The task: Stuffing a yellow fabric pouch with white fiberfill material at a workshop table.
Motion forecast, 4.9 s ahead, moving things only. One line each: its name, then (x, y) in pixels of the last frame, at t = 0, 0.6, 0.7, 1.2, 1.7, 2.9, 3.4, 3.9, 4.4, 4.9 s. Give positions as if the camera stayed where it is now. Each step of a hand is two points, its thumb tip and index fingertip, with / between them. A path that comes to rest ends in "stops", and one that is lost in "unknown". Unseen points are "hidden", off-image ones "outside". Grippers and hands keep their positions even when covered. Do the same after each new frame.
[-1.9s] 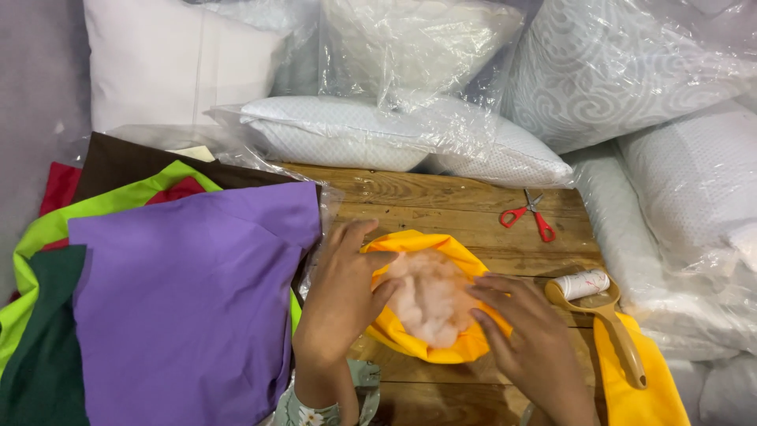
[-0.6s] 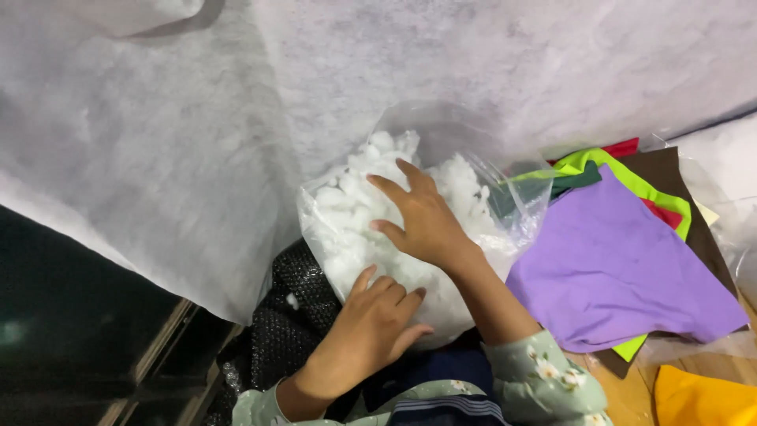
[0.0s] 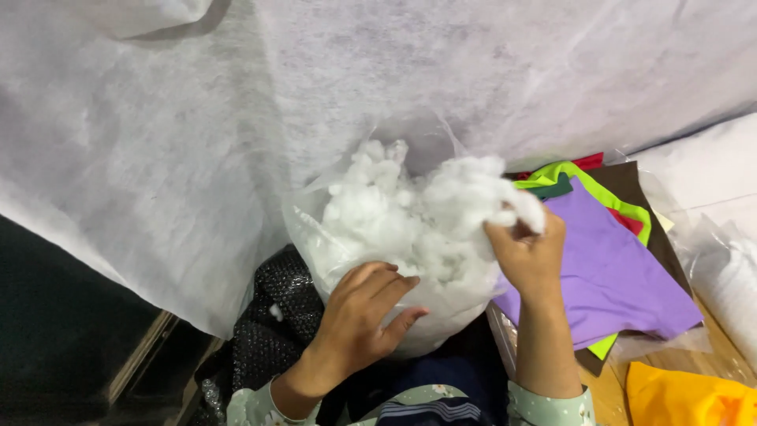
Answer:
handful of white fiberfill: (487, 201) (677, 350) outside outside outside outside outside outside outside outside
left hand: (427, 312)/(415, 282) (710, 386)/(733, 337) outside outside outside outside outside outside outside outside
right hand: (489, 221)/(490, 212) (647, 373)/(666, 343) (721, 415)/(743, 392) outside outside outside outside outside outside outside

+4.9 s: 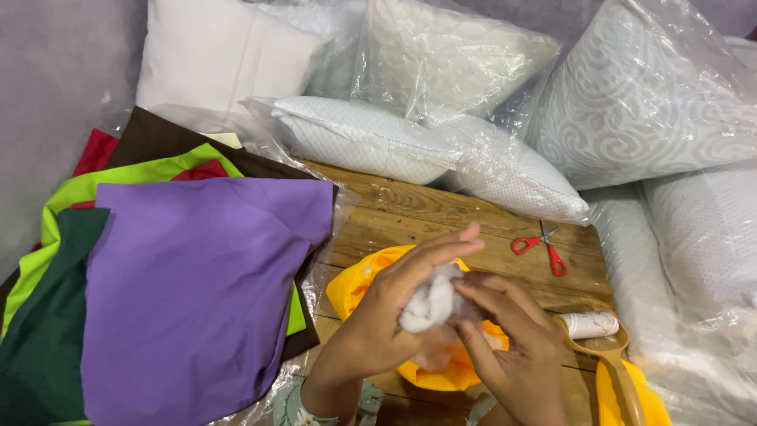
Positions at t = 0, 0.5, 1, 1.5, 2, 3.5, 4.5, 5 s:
yellow fabric pouch: (423, 329) (423, 329) (423, 329) (423, 329) (424, 318) outside (493, 394) (455, 348)
handful of white fiberfill: (433, 299) (392, 277) (431, 297) (444, 304) hidden hidden hidden hidden
left hand: (452, 322)/(475, 246) (417, 278)/(425, 217) (411, 276)/(417, 210) (405, 327)/(433, 251) (371, 294)/(380, 286) outside (356, 353)/(390, 372) outside
right hand: (454, 317)/(464, 285) (453, 319)/(452, 293) (508, 303)/(503, 291) (473, 309)/(483, 315) (388, 305)/(380, 300) outside outside outside

